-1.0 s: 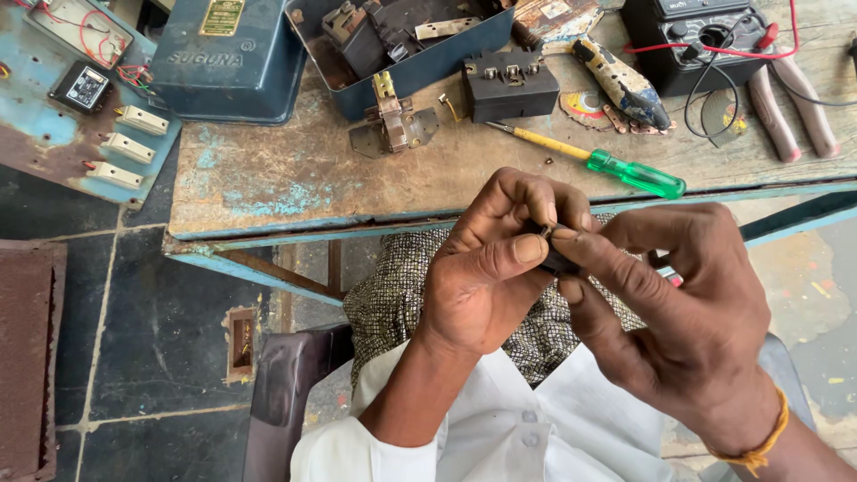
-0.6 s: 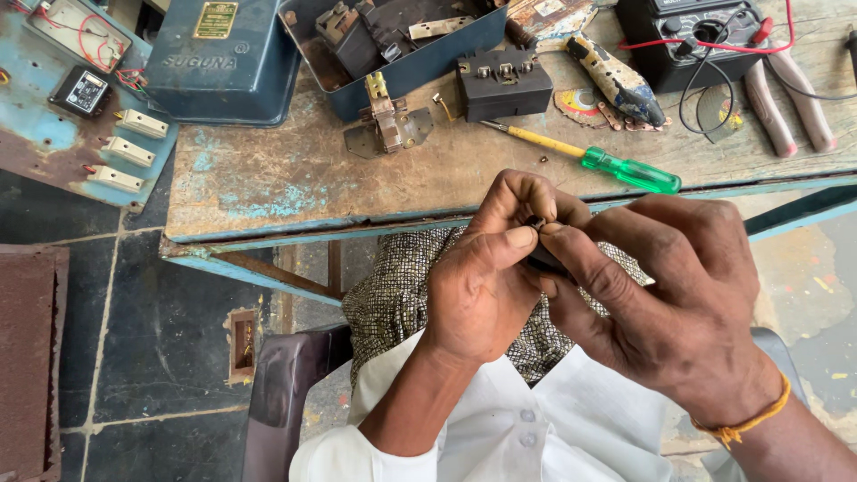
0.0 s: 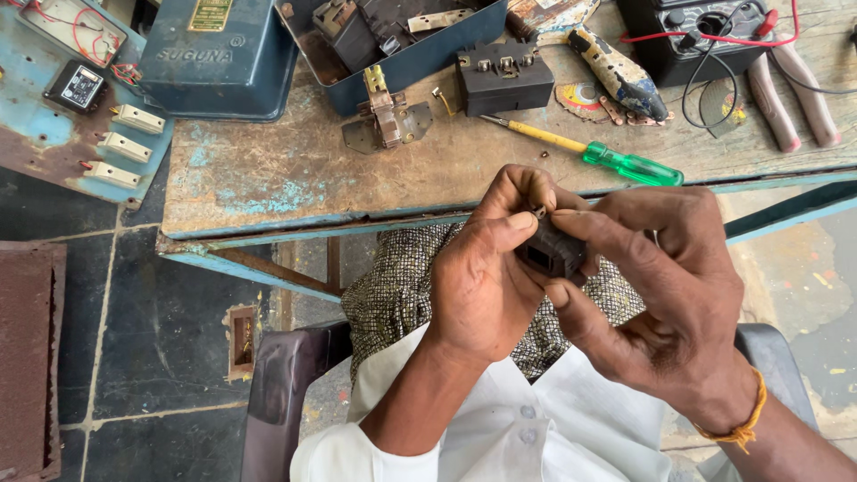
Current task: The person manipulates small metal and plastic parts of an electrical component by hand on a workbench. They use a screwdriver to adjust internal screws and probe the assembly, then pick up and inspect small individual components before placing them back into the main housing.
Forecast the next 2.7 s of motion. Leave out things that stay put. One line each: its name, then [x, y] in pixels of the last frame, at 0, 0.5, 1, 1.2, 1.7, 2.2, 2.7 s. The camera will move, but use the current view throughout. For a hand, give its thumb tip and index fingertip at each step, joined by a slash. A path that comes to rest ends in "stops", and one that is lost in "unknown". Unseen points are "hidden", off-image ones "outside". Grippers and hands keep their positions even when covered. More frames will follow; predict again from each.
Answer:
small black plastic coil block: [550, 248] [486, 211] [470, 202] [474, 203] [484, 206] stops
tiny metal nut: [544, 154] [544, 154] [521, 170] [512, 176] [490, 191] [493, 193] [501, 190]
left hand: [522, 221]/[541, 210] [455, 192]/[468, 176] [449, 185]/[459, 172] [453, 186]/[462, 173] [479, 200]/[485, 178] [488, 200]/[488, 189] [499, 186]/[501, 167]
right hand: [548, 283]/[573, 214] [621, 178]/[618, 159] [551, 161]/[551, 142] [547, 157]/[546, 144] [502, 203]/[510, 181] [504, 201]/[516, 183] [509, 197]/[518, 186]

